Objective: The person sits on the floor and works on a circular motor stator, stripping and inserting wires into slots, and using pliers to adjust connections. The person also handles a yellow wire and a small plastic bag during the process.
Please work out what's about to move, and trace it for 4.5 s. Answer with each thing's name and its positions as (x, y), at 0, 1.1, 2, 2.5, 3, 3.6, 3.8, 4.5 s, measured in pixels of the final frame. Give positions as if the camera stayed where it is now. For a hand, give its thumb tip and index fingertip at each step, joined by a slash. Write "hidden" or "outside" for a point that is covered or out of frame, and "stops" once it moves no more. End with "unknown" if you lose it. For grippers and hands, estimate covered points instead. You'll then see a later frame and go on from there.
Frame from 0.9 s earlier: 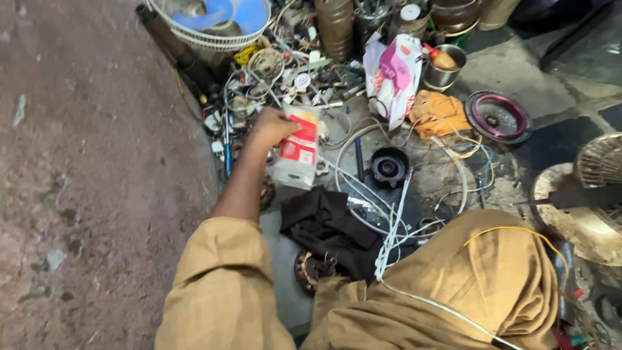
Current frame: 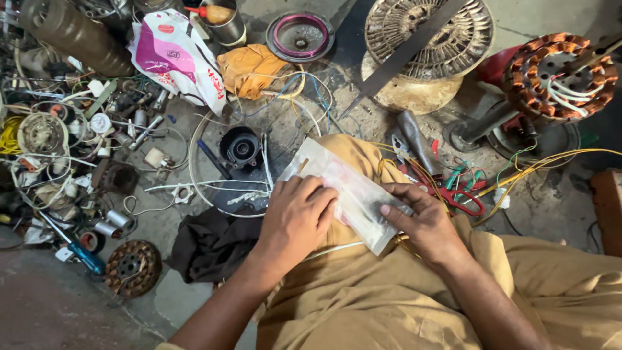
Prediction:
clear plastic packet with red label: (343, 195) (339, 198) (339, 202) (342, 198) (338, 198) (337, 193) (328, 193) hidden
white cable tie: hidden hidden hidden hidden (292, 171) (377, 208) (417, 193) (579, 129)
left hand: (328, 208)/(332, 195) (307, 185)/(310, 180) (317, 172)/(319, 162) (309, 184)/(308, 171) (269, 173)/(270, 163) (356, 217)/(356, 210) (348, 217)/(352, 201) (271, 166)/(259, 148)
right hand: (384, 211)/(383, 193) (370, 211)/(370, 191) (348, 185)/(338, 176) (364, 175)/(354, 174) (373, 227)/(385, 204) (406, 215)/(396, 208) (386, 212)/(383, 212) (557, 148)/(564, 132)

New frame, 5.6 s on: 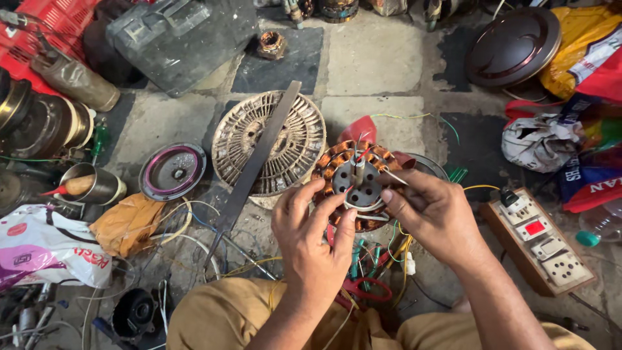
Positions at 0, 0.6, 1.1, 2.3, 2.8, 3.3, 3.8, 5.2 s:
white cable tie: (396, 177) (396, 186) (399, 178) (423, 163) (419, 170) (417, 172) (407, 177) (399, 193)
left hand: (352, 214)/(339, 195) (347, 211)/(323, 188) (358, 175)/(365, 153) (365, 223)/(364, 201) (369, 224)/(368, 206) (371, 222)/(369, 208) (371, 219)/(361, 210) (354, 217)/(341, 191)
right hand: (385, 198)/(379, 180) (383, 207)/(383, 202) (385, 200)/(389, 198) (402, 182)/(400, 174) (396, 185)/(397, 180) (398, 192)/(394, 184) (387, 219)/(387, 189) (388, 218)/(386, 192)

